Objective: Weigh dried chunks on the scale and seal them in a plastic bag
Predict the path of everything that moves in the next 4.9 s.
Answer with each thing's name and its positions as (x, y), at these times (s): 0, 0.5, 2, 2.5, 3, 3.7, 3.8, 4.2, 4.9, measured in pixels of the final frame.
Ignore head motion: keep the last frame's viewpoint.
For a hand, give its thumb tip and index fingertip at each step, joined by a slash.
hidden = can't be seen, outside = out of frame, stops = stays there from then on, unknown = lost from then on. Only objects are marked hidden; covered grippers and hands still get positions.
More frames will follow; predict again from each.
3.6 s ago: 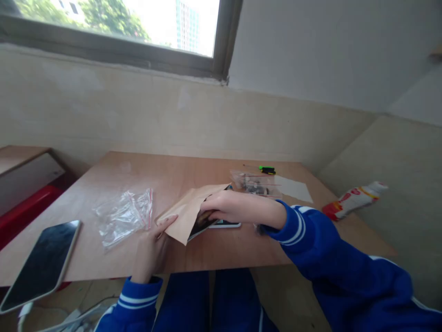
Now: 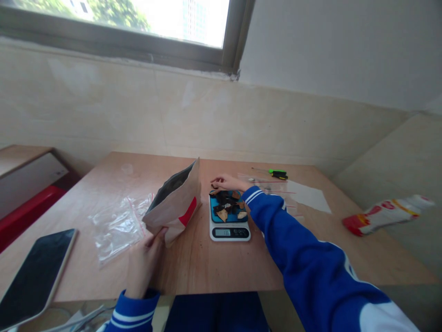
brown paper pouch with red label: (176, 203) (175, 204) (179, 202) (191, 192) stops
clear zip bag: (121, 225) (121, 225) (121, 225) (121, 225) (121, 225) (123, 221) (124, 221) (163, 219) (225, 275)
left hand: (164, 232)/(163, 244) (164, 231)/(162, 244) (164, 230)/(163, 239) (160, 216)/(154, 202) (153, 227)/(147, 213) (140, 233)/(140, 228) (138, 234)/(139, 228) (186, 278)/(182, 263) (212, 301)/(206, 265)
right hand: (215, 186)/(211, 185) (215, 186)/(213, 185) (250, 222)/(243, 217) (279, 279)/(268, 274) (265, 267)/(254, 263) (269, 249)/(258, 242) (278, 249)/(267, 242) (254, 269)/(237, 251) (230, 285)/(226, 287)

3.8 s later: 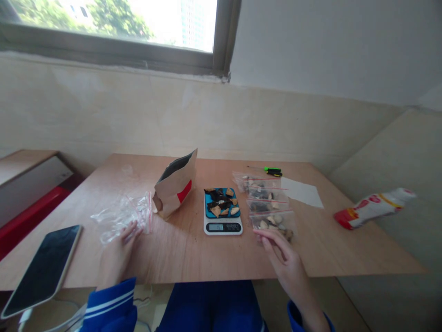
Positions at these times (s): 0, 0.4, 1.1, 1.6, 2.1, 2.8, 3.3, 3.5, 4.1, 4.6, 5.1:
clear zip bag: (124, 218) (155, 212) (212, 261) (205, 236) (205, 220) (212, 218) (204, 218) stops
left hand: (137, 229)/(139, 224) (178, 264)/(172, 249) (201, 285)/(197, 253) (181, 240)/(181, 232) (198, 213)/(198, 210) (204, 217)/(201, 210) (195, 216)/(192, 212) (195, 216)/(193, 212) (197, 217)/(195, 213) (193, 218)/(191, 214) (193, 219)/(192, 215)
right hand: (263, 239)/(254, 234) (238, 256)/(225, 241) (216, 270)/(213, 272) (226, 239)/(227, 247) (227, 216)/(223, 209) (221, 203)/(220, 194) (224, 207)/(224, 195) (223, 208)/(221, 201) (227, 198)/(227, 189) (223, 199)/(221, 188) (228, 196)/(224, 192)

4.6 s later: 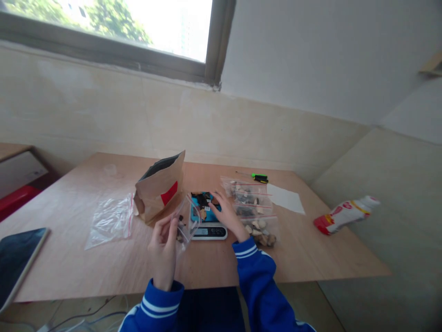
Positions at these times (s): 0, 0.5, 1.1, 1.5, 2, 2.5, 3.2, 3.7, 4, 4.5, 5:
clear zip bag: (186, 223) (186, 222) (185, 224) (183, 224) (184, 228) (183, 227) (179, 225) (179, 225) (178, 226) (179, 226) (187, 245)
dark dried chunk: (202, 200) (202, 200) (202, 200) (208, 197) (192, 203) hidden hidden hidden hidden hidden hidden
tan dried chunks: (203, 214) (203, 214) (203, 214) (203, 214) (203, 214) (203, 214) (204, 208) (178, 223) (177, 224) (178, 226) hidden
thin dark dried strip: (195, 195) (195, 195) (195, 195) (195, 195) (195, 195) (195, 195) (195, 195) (197, 194) (198, 194) (182, 207) hidden
left hand: (176, 221)/(175, 216) (176, 221)/(176, 217) (174, 222)/(173, 217) (172, 222)/(172, 218) (173, 222)/(173, 217) (171, 223)/(170, 218) (165, 223)/(165, 218) (165, 223)/(165, 218) (163, 223)/(164, 218) (162, 222)/(163, 218) (175, 224)/(185, 220)
right hand: (210, 203)/(209, 191) (215, 200)/(211, 196) (206, 194)/(203, 188) (206, 200)/(205, 192) (194, 202)/(190, 192) (197, 200)/(191, 195) (203, 211)/(200, 206) (192, 198)/(186, 194) (198, 197)/(198, 190) (193, 200)/(187, 191) (204, 226)/(199, 217)

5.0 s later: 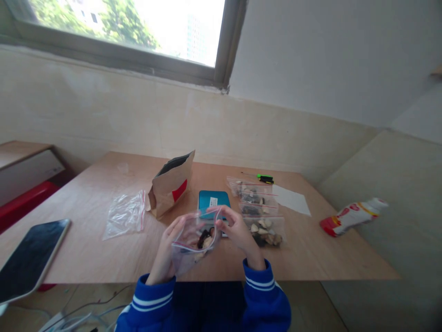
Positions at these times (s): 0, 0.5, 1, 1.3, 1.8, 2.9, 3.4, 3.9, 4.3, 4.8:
clear zip bag: (198, 239) (213, 237) (214, 238) (217, 238) (212, 233) (204, 237) (207, 239) (202, 241) (204, 239) (200, 245)
left hand: (186, 219)/(195, 216) (194, 227)/(197, 222) (191, 225)/(188, 226) (192, 227)/(190, 227) (189, 223)/(188, 225) (181, 226)/(182, 226) (191, 233)/(193, 228) (192, 234)/(195, 230) (196, 235)/(201, 230) (188, 234)/(191, 230)
right hand: (214, 222)/(208, 214) (241, 217)/(239, 222) (241, 224)/(238, 227) (246, 227)/(243, 229) (235, 224)/(230, 223) (227, 229)/(226, 232) (206, 230)/(208, 232) (200, 232)/(200, 233) (209, 226)/(203, 233) (198, 233)/(195, 237)

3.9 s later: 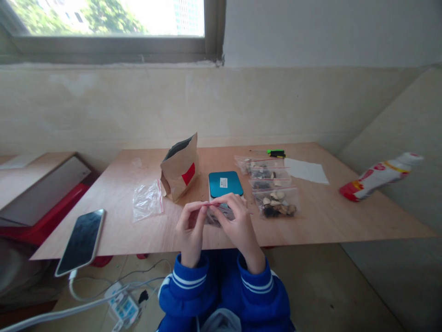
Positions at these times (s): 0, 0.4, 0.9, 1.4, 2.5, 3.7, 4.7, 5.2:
clear zip bag: (215, 214) (216, 212) (213, 217) (215, 216) (203, 215) (215, 214) (279, 206) (278, 195)
left hand: (205, 209)/(207, 206) (209, 209)/(212, 204) (201, 209)/(203, 206) (212, 212)/(212, 205) (192, 207)/(194, 206) (187, 205)/(197, 210) (183, 202)/(194, 206) (172, 201)/(165, 192)
right hand: (212, 206)/(212, 207) (219, 200)/(215, 207) (210, 207)/(208, 211) (219, 205)/(213, 211) (218, 207)/(215, 208) (243, 203)/(234, 211) (288, 200)/(307, 195) (264, 189)/(281, 186)

